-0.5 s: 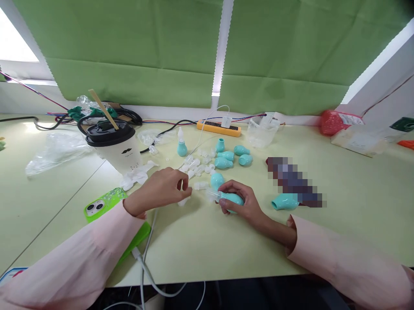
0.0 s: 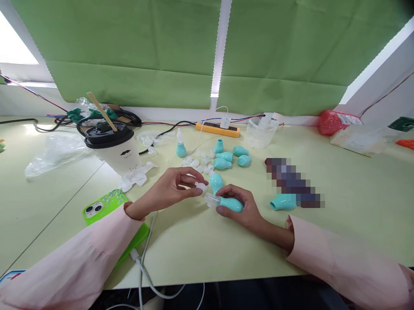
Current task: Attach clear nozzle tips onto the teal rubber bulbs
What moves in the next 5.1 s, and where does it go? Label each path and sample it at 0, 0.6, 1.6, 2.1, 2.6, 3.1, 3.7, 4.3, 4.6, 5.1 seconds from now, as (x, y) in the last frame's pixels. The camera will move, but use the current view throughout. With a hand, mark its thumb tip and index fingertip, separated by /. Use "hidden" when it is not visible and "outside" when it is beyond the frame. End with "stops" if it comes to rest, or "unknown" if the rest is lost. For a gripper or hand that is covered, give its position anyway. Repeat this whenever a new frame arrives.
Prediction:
teal rubber bulb: (230, 204) (233, 205) (233, 208) (234, 207) (232, 210) (231, 216) (233, 218) (169, 158) (169, 159) (166, 159)
translucent pointed nozzle tip: (201, 186) (203, 189) (203, 194) (205, 195) (206, 189) (207, 191) (210, 189) (177, 153) (167, 143) (165, 145)
left hand: (204, 192)/(205, 186) (207, 189)/(201, 193) (207, 199)/(206, 194) (210, 201)/(208, 198) (211, 191)/(212, 192) (211, 193)/(212, 202) (216, 198)/(219, 203) (171, 143)/(172, 144) (171, 146)/(169, 135) (199, 179)/(204, 171)
right hand: (217, 208)/(218, 198) (218, 205)/(220, 198) (221, 200)/(221, 203) (219, 206)/(220, 203) (223, 196)/(219, 203) (220, 205)/(214, 210) (224, 204)/(214, 209) (244, 204)/(236, 186) (283, 210)/(272, 195) (220, 202)/(211, 188)

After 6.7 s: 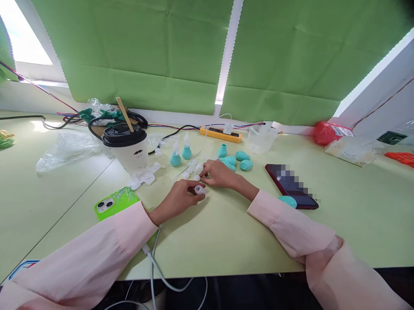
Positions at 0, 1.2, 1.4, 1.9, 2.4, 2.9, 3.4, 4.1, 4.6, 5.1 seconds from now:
teal rubber bulb: hidden (224, 180) (224, 180) (224, 180) (224, 180) (224, 180) (224, 180) (224, 180) (223, 181) (228, 200)
clear plastic nozzle collar: (200, 189) (209, 208) (209, 207) (208, 208) (207, 206) (207, 206) (206, 205) (209, 212) (206, 204) (209, 194)
left hand: (205, 196)/(208, 193) (219, 214)/(215, 212) (219, 214)/(215, 212) (219, 215)/(214, 214) (218, 212)/(213, 211) (218, 212)/(213, 210) (219, 211)/(214, 206) (221, 220)/(218, 212) (215, 208)/(213, 198) (207, 190)/(208, 184)
right hand: (204, 179)/(201, 180) (219, 209)/(218, 203) (219, 209)/(218, 205) (217, 211)/(214, 203) (222, 211)/(213, 204) (222, 213)/(213, 203) (222, 214)/(218, 201) (217, 214)/(212, 204) (225, 188)/(222, 175) (228, 207)/(223, 194)

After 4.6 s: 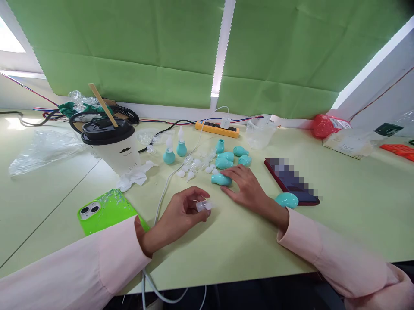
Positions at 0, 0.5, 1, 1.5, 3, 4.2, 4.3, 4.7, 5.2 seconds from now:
teal rubber bulb: (221, 179) (227, 200) (225, 216) (224, 224) (236, 206) (242, 215) (242, 216) (245, 206) (240, 204)
clear plastic nozzle collar: (202, 206) (206, 195) (199, 207) (202, 218) (221, 204) (228, 223) (229, 224) (233, 198) (235, 190)
phone in neon green case: (112, 218) (112, 218) (112, 218) (112, 218) (112, 218) (122, 216) (117, 200) stops
left hand: (212, 210)/(210, 199) (203, 191)/(204, 184) (210, 204)/(198, 217) (195, 201)/(194, 222) (98, 256)/(148, 216) (123, 217)/(150, 205) (155, 207)/(172, 194) (201, 175)/(208, 163) (208, 170)/(212, 166)
right hand: (223, 186)/(219, 173) (227, 208)/(221, 194) (220, 226)/(218, 208) (219, 233)/(214, 217) (227, 212)/(222, 201) (244, 236)/(231, 218) (242, 234)/(229, 216) (237, 213)/(235, 199) (235, 196)/(230, 193)

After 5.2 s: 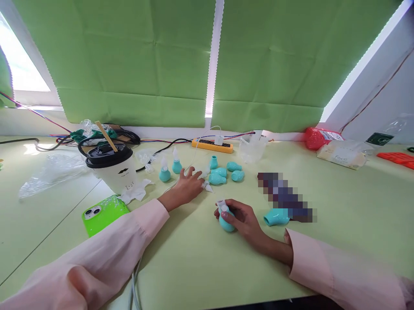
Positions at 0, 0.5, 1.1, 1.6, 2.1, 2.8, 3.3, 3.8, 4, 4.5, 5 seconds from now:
teal rubber bulb: (227, 221) (229, 222) (236, 224) (235, 226) (235, 225) (236, 225) (236, 225) (236, 214) (235, 214) (238, 213) (152, 184)
clear plastic nozzle collar: (223, 207) (227, 207) (230, 202) (229, 203) (229, 202) (229, 201) (231, 200) (228, 196) (226, 197) (231, 194) (154, 170)
translucent pointed nozzle tip: hidden (198, 187) (223, 189) (225, 192) (227, 192) (226, 191) (230, 192) (224, 189) (224, 190) (227, 185) (155, 161)
left hand: (201, 186)/(205, 182) (197, 190)/(202, 189) (229, 197)/(229, 185) (228, 201)/(233, 192) (231, 191)/(232, 193) (231, 192)/(233, 197) (232, 191)/(237, 207) (225, 183)/(227, 190) (226, 183)/(227, 190) (235, 193)/(239, 193) (158, 175)/(157, 163)
right hand: (222, 212)/(218, 209) (226, 214)/(221, 213) (227, 207)/(224, 211) (229, 208)/(228, 219) (228, 205)/(225, 212) (229, 202)/(226, 213) (231, 203)/(230, 211) (226, 204)/(226, 202) (228, 201)/(224, 204) (231, 202)/(229, 204) (225, 212)/(224, 198)

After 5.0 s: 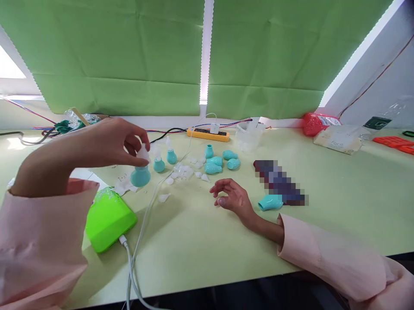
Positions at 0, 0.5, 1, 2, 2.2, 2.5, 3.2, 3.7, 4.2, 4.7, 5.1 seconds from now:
teal rubber bulb: (140, 176) (150, 177) stops
clear plastic nozzle collar: hidden hidden hidden hidden hidden hidden (193, 174) (209, 193) (214, 194) (211, 197) (210, 206)
left hand: (147, 166)/(146, 153) (146, 168)/(144, 162) (162, 151)/(154, 151) (161, 148)/(154, 150) (163, 136)/(161, 134) (191, 162)/(194, 158) (187, 175)/(196, 173) (212, 188)/(210, 183) (177, 180)/(181, 179) (196, 180)/(198, 182) (206, 208)/(207, 204)
right hand: (218, 201)/(218, 187) (218, 199)/(217, 188) (218, 199)/(217, 189) (217, 199)/(217, 189) (216, 199)/(216, 190) (215, 199)/(215, 191) (215, 200)/(214, 194) (213, 199)/(212, 186) (212, 199)/(213, 191) (212, 197)/(218, 194) (210, 206)/(216, 202)

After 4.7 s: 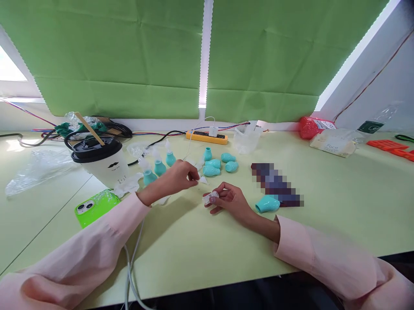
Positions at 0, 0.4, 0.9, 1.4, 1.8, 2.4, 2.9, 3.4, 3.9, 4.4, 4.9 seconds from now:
clear plastic nozzle collar: (210, 199) (209, 207) (209, 211) (209, 213) (208, 211) (209, 210) (207, 210) (207, 210) (210, 205) (211, 200) (215, 204)
left hand: (195, 182)/(197, 184) (205, 210)/(206, 206) (202, 214)/(211, 208) (203, 216)/(210, 214) (201, 214)/(210, 209) (198, 219)/(215, 207) (199, 215)/(208, 208) (201, 216)/(206, 213) (192, 204)/(197, 196) (172, 187)/(178, 181) (185, 187)/(190, 179)
right hand: (211, 199)/(217, 196) (209, 208)/(215, 204) (209, 206)/(216, 206) (209, 207)/(215, 208) (209, 204)/(215, 207) (209, 203)/(213, 205) (208, 207)/(209, 205) (206, 205)/(207, 204) (211, 196)/(211, 200) (213, 191)/(212, 195) (210, 194)/(206, 195)

